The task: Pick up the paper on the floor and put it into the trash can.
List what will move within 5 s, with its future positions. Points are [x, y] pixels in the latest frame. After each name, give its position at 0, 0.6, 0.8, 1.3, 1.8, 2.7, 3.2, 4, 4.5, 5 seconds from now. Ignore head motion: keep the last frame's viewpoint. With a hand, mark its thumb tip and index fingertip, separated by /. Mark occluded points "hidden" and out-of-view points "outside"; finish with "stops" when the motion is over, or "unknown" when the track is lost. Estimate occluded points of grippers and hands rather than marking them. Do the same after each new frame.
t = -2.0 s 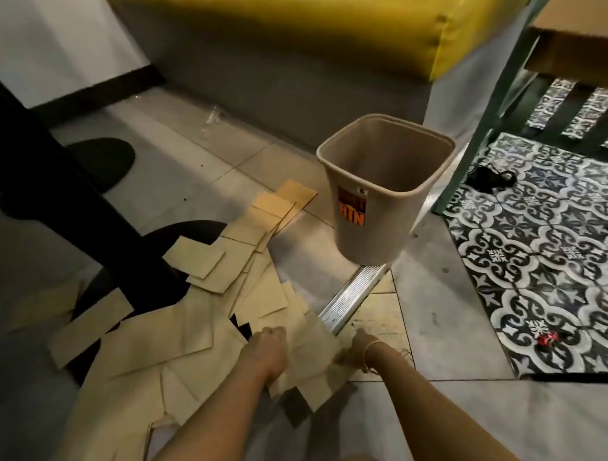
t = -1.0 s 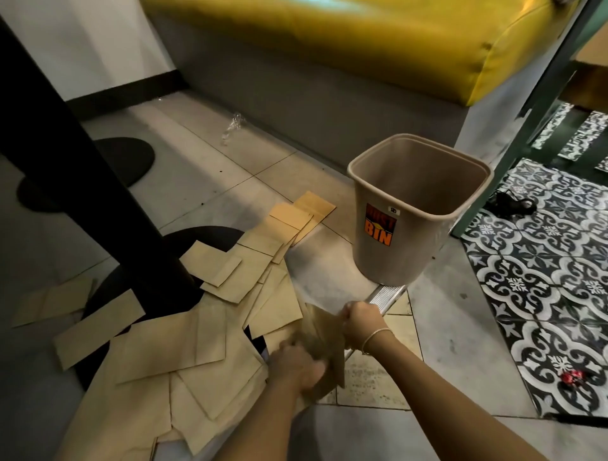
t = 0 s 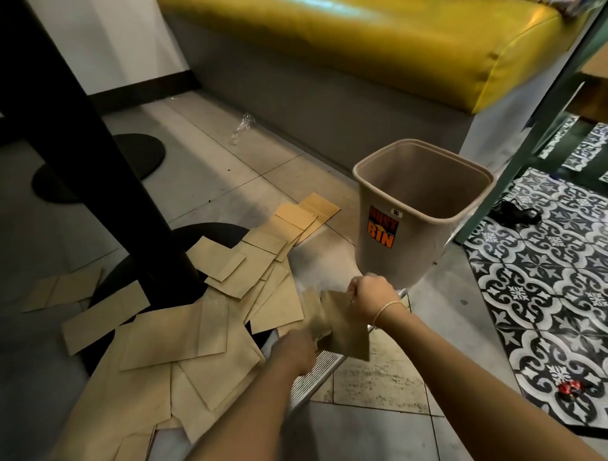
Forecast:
brown paper bag: [346, 325] [431, 135] [455, 156] hidden hidden hidden hidden hidden hidden hidden
brown paper bag: [309, 318] [305, 197] [305, 175] [357, 131] [421, 176] hidden hidden hidden hidden hidden
brown paper bag: [223, 369] [223, 369] [223, 369] [223, 369] [223, 369] [226, 362] [255, 316] [273, 254] [452, 66] hidden
brown paper bag: [174, 335] [174, 335] [174, 335] [174, 335] [174, 335] [174, 335] [174, 335] [183, 334] [257, 207] [380, 154]
left hand: [309, 345]/[308, 342] [282, 183]/[279, 179] [281, 162]/[275, 159] [306, 136]/[301, 124] [257, 291]/[253, 286] [234, 361]/[231, 353] [262, 290]/[265, 297] [211, 329]/[208, 333] [225, 182]/[224, 183] [363, 117]/[371, 101]
right hand: [355, 293]/[348, 293] [508, 94]/[493, 61] [489, 104]/[485, 81] [413, 129]/[415, 114] [450, 160]/[457, 139] [303, 307]/[297, 298] [295, 296]/[288, 301] [315, 235]/[303, 235] [499, 90]/[481, 60] [408, 134]/[395, 118]

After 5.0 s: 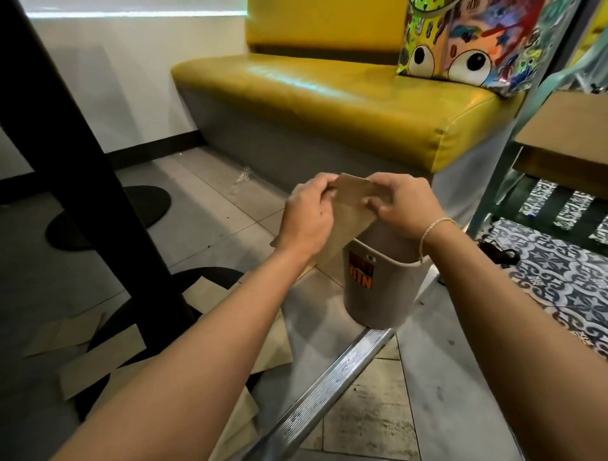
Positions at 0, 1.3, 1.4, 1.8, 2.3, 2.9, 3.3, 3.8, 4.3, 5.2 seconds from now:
small brown paper bag: [102, 361] [102, 361] [102, 361] [106, 354] [81, 336] [130, 375] [137, 372] [136, 372] [145, 360] [316, 190]
small brown paper bag: [65, 333] [65, 333] [65, 333] [65, 333] [65, 333] [65, 333] [65, 333] [53, 336] [89, 322] [311, 189]
left hand: [328, 185]/[335, 173] [98, 385]/[91, 381] [104, 386]/[92, 383] [92, 387]/[92, 378] [59, 342]/[52, 333] [94, 354]/[91, 347] [104, 330]/[97, 326] [99, 325]/[90, 330] [80, 334]/[81, 329] [236, 244]/[239, 246]
right hand: [366, 197]/[356, 184] [197, 327]/[190, 320] [190, 331]/[181, 327] [174, 347]/[163, 346] [115, 343]/[111, 295] [161, 370]/[160, 371] [168, 365]/[168, 361] [172, 361]/[169, 355] [178, 364]/[176, 368] [344, 193]/[340, 187]

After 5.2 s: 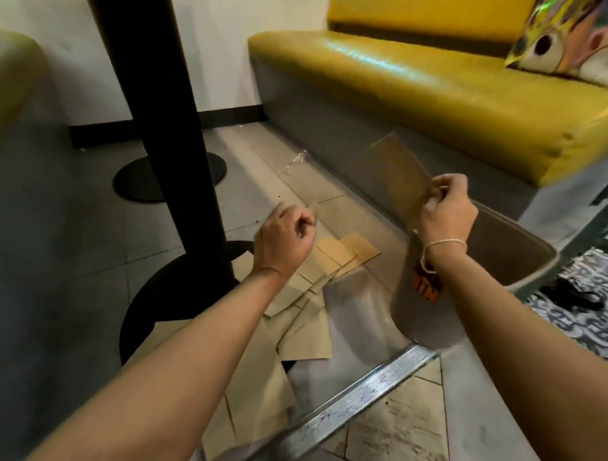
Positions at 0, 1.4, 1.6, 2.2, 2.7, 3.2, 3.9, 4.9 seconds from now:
brown paper bag: [237, 373] [237, 373] [237, 373] [240, 366] [246, 363] [265, 301] [475, 165] hidden
brown paper bag: [149, 362] [149, 362] [149, 362] [149, 362] [160, 371] [174, 361] [302, 285] [461, 226]
left hand: [307, 223]/[308, 226] [229, 348]/[228, 343] [222, 357]/[225, 354] [209, 372]/[202, 371] [186, 390]/[135, 385] [157, 375]/[145, 363] [289, 264]/[297, 253] [271, 271]/[270, 262]
right hand: [440, 189]/[434, 182] [319, 308]/[313, 295] [284, 383]/[296, 363] [258, 396]/[276, 386] [298, 359]/[297, 354] [318, 295]/[307, 292] [519, 205]/[521, 199] [486, 229]/[497, 217]

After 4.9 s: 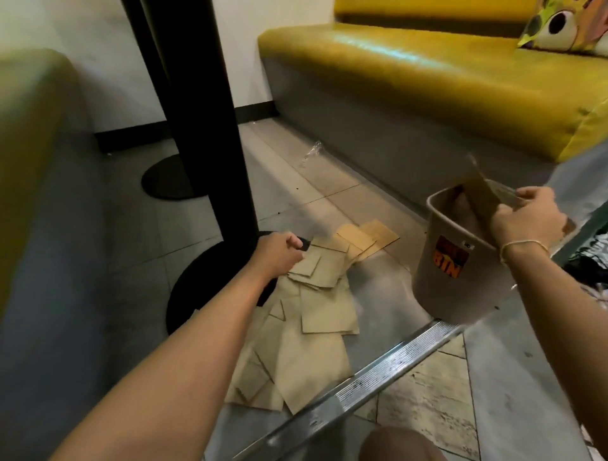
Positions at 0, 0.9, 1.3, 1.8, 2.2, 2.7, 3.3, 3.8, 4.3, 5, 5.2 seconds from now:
brown paper bag: hidden [182, 354] [197, 325] [252, 348] [305, 342] [332, 324] [499, 154] [480, 226] hidden hidden hidden
brown paper bag: hidden [220, 361] [220, 361] [220, 361] [212, 364] [215, 339] [366, 220] [409, 216] [463, 172] hidden hidden
brown paper bag: hidden hidden hidden hidden hidden hidden [405, 374] [405, 374] [405, 374] [391, 378] [387, 379]
left hand: [304, 252]/[302, 245] [202, 373]/[189, 354] [206, 341]/[200, 340] [238, 327]/[236, 323] [204, 383]/[163, 375] [193, 344]/[195, 339] [352, 208]/[358, 203] [396, 194]/[401, 191] [454, 165]/[454, 148] [364, 378]/[355, 340] [362, 372]/[353, 346]
right hand: [506, 204]/[517, 192] [303, 299]/[296, 293] [282, 312]/[275, 303] [268, 312]/[283, 280] [283, 306]/[303, 274] [331, 293]/[329, 275] [555, 151]/[547, 129] [490, 216]/[535, 167] [495, 172]/[476, 161] [460, 245]/[457, 231] [417, 277]/[411, 259]

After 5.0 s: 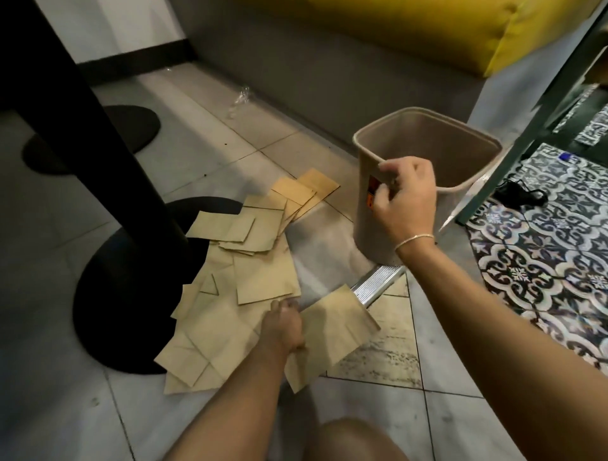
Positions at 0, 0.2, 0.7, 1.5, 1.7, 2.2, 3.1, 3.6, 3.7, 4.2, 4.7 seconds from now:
brown paper bag: [331, 335] [328, 336] [309, 256] [409, 100] [393, 154] hidden hidden hidden hidden hidden hidden
brown paper bag: [223, 328] [223, 328] [223, 328] [223, 328] [254, 327] [256, 243] [289, 248] [434, 13] [474, 30] hidden hidden
brown paper bag: hidden hidden hidden hidden hidden [241, 324] [246, 311] [256, 187] [267, 127] [449, 42] hidden
left hand: [307, 338]/[296, 301] [305, 332]/[295, 307] [278, 261]/[272, 246] [245, 292]/[247, 287] [247, 288]/[249, 286] [233, 234]/[237, 236] [233, 317]/[244, 303] [246, 200]/[236, 196] [254, 162]/[243, 155] [395, 77]/[390, 63] [271, 220]/[264, 208]
right hand: [386, 184]/[381, 168] [346, 226]/[339, 207] [327, 240]/[317, 238] [441, 111]/[447, 101] [413, 132]/[440, 104] [282, 253]/[280, 201] [306, 221]/[302, 215] [483, 30]/[469, 4] [498, 31]/[490, 12] [453, 45]/[451, 38] [427, 130]/[428, 115]

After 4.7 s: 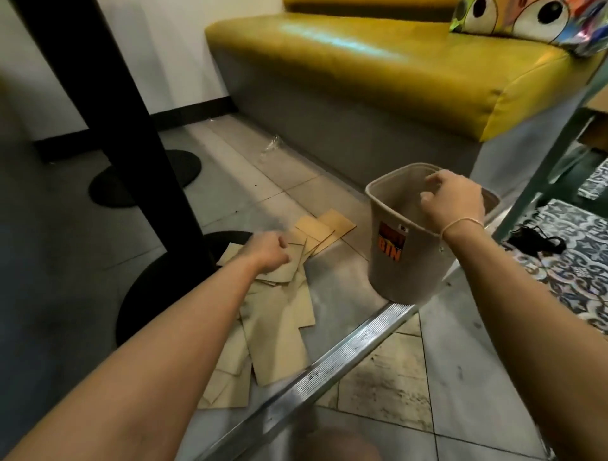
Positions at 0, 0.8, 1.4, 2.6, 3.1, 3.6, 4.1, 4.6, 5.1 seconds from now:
brown paper bag: [274, 335] [277, 344] [313, 327] [423, 117] hidden hidden hidden hidden hidden
small brown paper bag: [232, 254] [232, 254] [232, 254] [313, 134] [451, 121] hidden hidden hidden hidden
small brown paper bag: hidden hidden hidden [242, 329] [242, 329] [242, 329] [242, 329] [231, 334] [248, 318]
left hand: [292, 256]/[287, 245] [258, 318]/[247, 292] [301, 269]/[295, 272] [299, 144]/[303, 134] [400, 131]/[416, 126] [315, 213]/[326, 211] [240, 349]/[215, 325] [234, 355]/[206, 332] [245, 337]/[235, 325]
right hand: [425, 188]/[427, 175] [333, 281]/[325, 276] [319, 283]/[312, 285] [467, 101]/[460, 74] [484, 149]/[477, 142] [397, 199]/[389, 195] [296, 300]/[287, 299] [290, 308]/[283, 307] [277, 313]/[276, 303]

